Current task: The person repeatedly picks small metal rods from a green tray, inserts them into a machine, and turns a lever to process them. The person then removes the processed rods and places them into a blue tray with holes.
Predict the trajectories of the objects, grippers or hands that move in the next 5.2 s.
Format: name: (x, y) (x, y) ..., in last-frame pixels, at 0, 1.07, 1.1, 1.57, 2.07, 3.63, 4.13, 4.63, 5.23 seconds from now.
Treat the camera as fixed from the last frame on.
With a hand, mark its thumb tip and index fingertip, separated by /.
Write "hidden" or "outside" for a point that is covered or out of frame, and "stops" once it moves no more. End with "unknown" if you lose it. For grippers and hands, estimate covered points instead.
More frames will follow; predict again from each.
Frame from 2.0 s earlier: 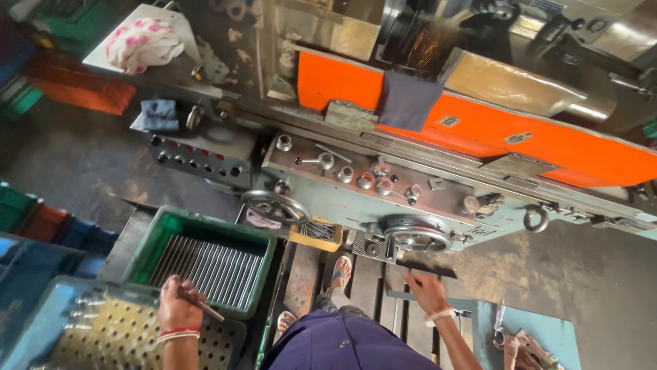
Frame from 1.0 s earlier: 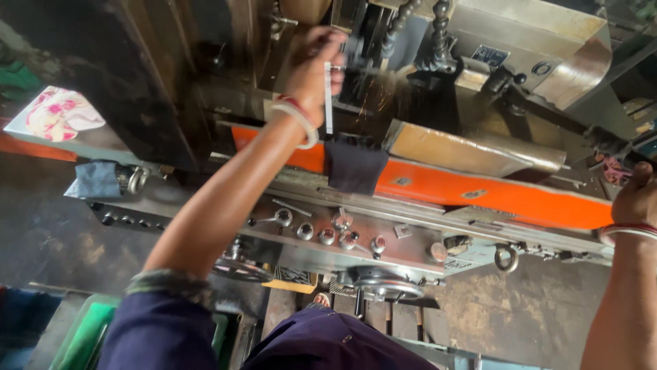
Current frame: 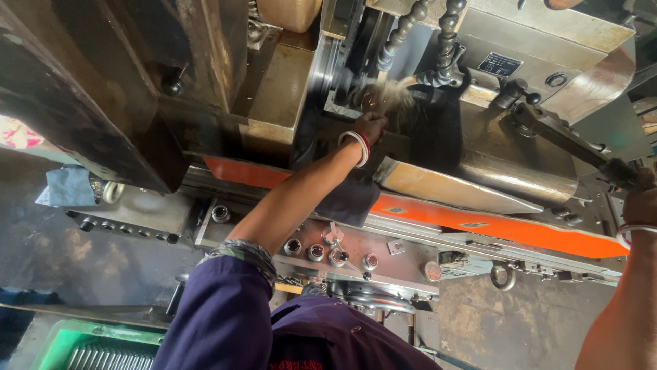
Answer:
small steel rod: hidden hidden hidden (397, 125) (391, 125) (399, 119) (391, 90) stops
small steel rod: hidden (383, 86) (383, 86) (401, 90) (395, 90) hidden (377, 97) (379, 95) (374, 97)
left hand: (390, 116)/(390, 117) (388, 103)/(387, 107) (389, 99)/(390, 105) (389, 66)/(395, 79) (380, 65)/(386, 77) (387, 84)/(382, 94) (368, 80)/(370, 81) (366, 77)/(369, 78) (362, 74)/(370, 75)
right hand: (644, 162)/(638, 177) (633, 186)/(643, 182) (634, 183)/(644, 181) (648, 168)/(643, 178) (652, 180)/(645, 187) unknown

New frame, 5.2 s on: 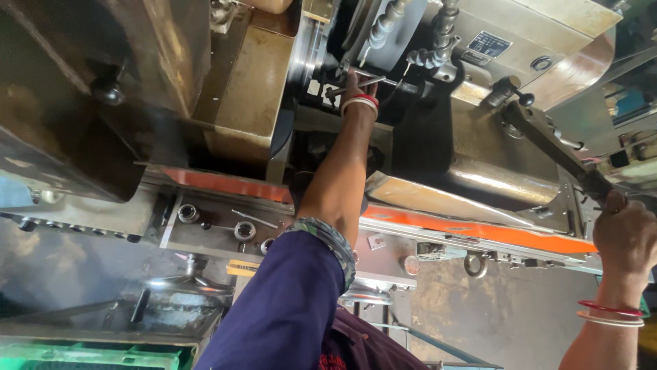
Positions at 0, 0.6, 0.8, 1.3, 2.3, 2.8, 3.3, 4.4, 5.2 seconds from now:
small steel rod: (357, 86) (360, 85) (358, 87) (328, 106) (46, 358) outside outside outside outside
left hand: (345, 60)/(354, 61) (345, 61)/(349, 61) (346, 60)/(348, 59) (363, 115)/(347, 82) (56, 305)/(76, 311) (51, 331)/(71, 331) outside outside outside
right hand: (617, 207)/(621, 223) (622, 193)/(624, 202) (623, 206)/(628, 216) (276, 259)/(275, 244) (109, 287)/(110, 301) (76, 334)/(93, 344) outside outside outside

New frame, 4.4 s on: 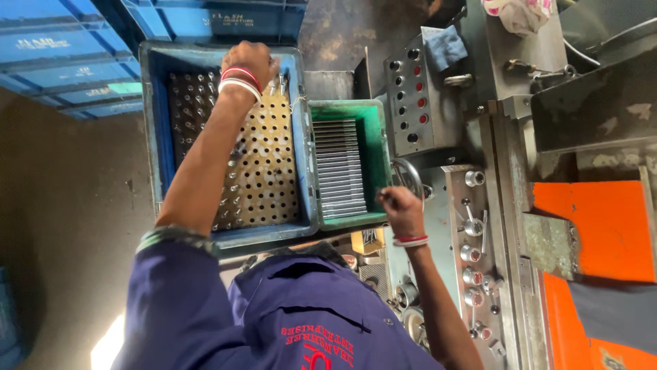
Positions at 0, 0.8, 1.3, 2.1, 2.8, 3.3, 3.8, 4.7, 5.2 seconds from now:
small steel rod: (265, 80) (265, 95) (265, 95) (265, 95) hidden hidden hidden hidden hidden
small steel rod: (384, 196) (387, 190) (405, 210) (402, 215) (283, 173) (426, 135) hidden hidden hidden
left hand: (280, 60)/(265, 59) (383, 158)/(384, 167) (417, 195)/(409, 176) (426, 195)/(405, 208) (298, 135)/(299, 136) (436, 142)/(431, 149) outside outside (647, 318)/(636, 316)
right hand: (380, 196)/(380, 191) (399, 210)/(405, 219) (400, 234)/(395, 237) (410, 234)/(400, 259) (390, 357)/(377, 362) outside outside outside outside

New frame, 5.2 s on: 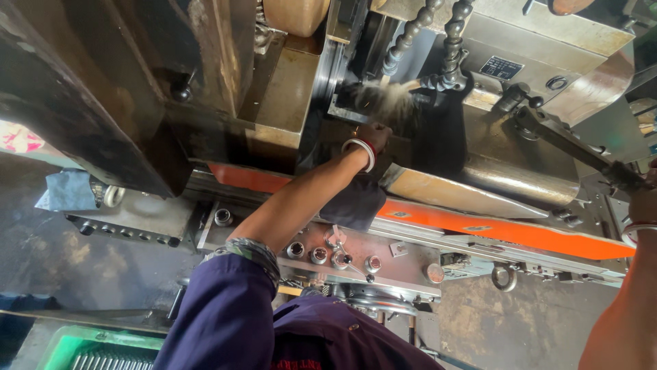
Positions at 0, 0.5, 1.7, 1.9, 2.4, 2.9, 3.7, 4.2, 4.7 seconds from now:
machine lever with dark handle: (577, 150) (579, 149) (583, 143) (583, 145) (579, 139) (575, 141) (570, 137) stops
small steel rod: hidden hidden (401, 95) (401, 95) (394, 92) (394, 92) (399, 123) (380, 107) (377, 99)
small steel rod: hidden hidden (392, 130) (390, 129) (392, 131) (399, 124) (389, 112) (382, 104) (395, 93)
left hand: (395, 125)/(394, 129) (400, 100)/(396, 105) (385, 72)/(388, 83) (377, 69)/(386, 81) (385, 71)/(387, 91) (372, 65)/(390, 74) (371, 83)/(380, 86) (365, 83)/(371, 82) (364, 81)/(366, 79)
right hand: (636, 165)/(638, 161) (626, 169)/(619, 170) (651, 185)/(646, 186) (655, 185)/(646, 205) (655, 179)/(650, 194) (641, 183)/(650, 185) unknown

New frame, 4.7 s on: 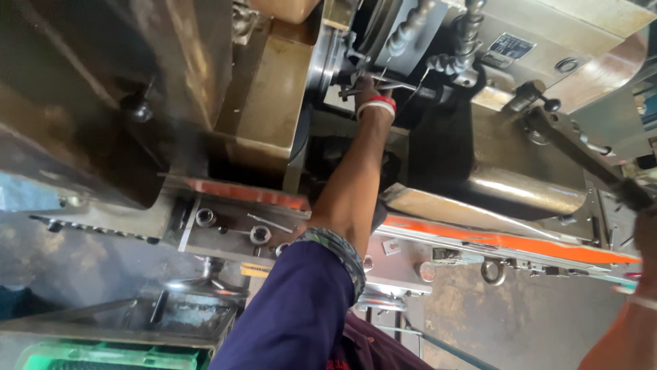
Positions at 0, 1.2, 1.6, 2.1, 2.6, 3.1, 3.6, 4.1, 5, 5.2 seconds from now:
small steel rod: (375, 89) (139, 163) (92, 300) (95, 358) outside outside outside outside stops
left hand: (361, 68)/(363, 65) (185, 155)/(161, 138) (103, 268)/(118, 284) (121, 312)/(128, 321) outside outside outside outside outside outside
right hand: (645, 208)/(639, 212) (230, 242)/(223, 213) (160, 271)/(171, 280) (118, 350)/(132, 338) (143, 369)/(141, 368) outside outside outside outside outside

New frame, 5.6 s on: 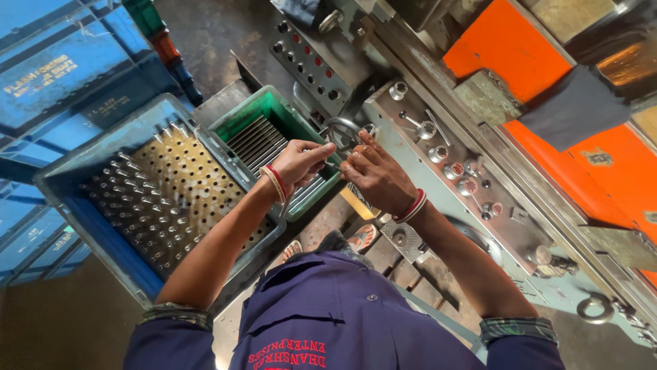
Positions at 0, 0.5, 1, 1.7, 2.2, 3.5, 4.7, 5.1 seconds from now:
small steel rod: (337, 156) (334, 165) (295, 136) (302, 128) (563, 10) hidden (608, 107) (610, 106)
left hand: (332, 145)/(328, 163) (337, 144)/(336, 161) (294, 112)/(301, 119) (304, 80)/(305, 82) outside (614, 95)/(606, 97) outside/(656, 63) outside/(646, 58)
right hand: (346, 176)/(343, 164) (341, 176)/(346, 184) (362, 168)/(370, 192) (482, 308)/(487, 310) outside outside outside unknown

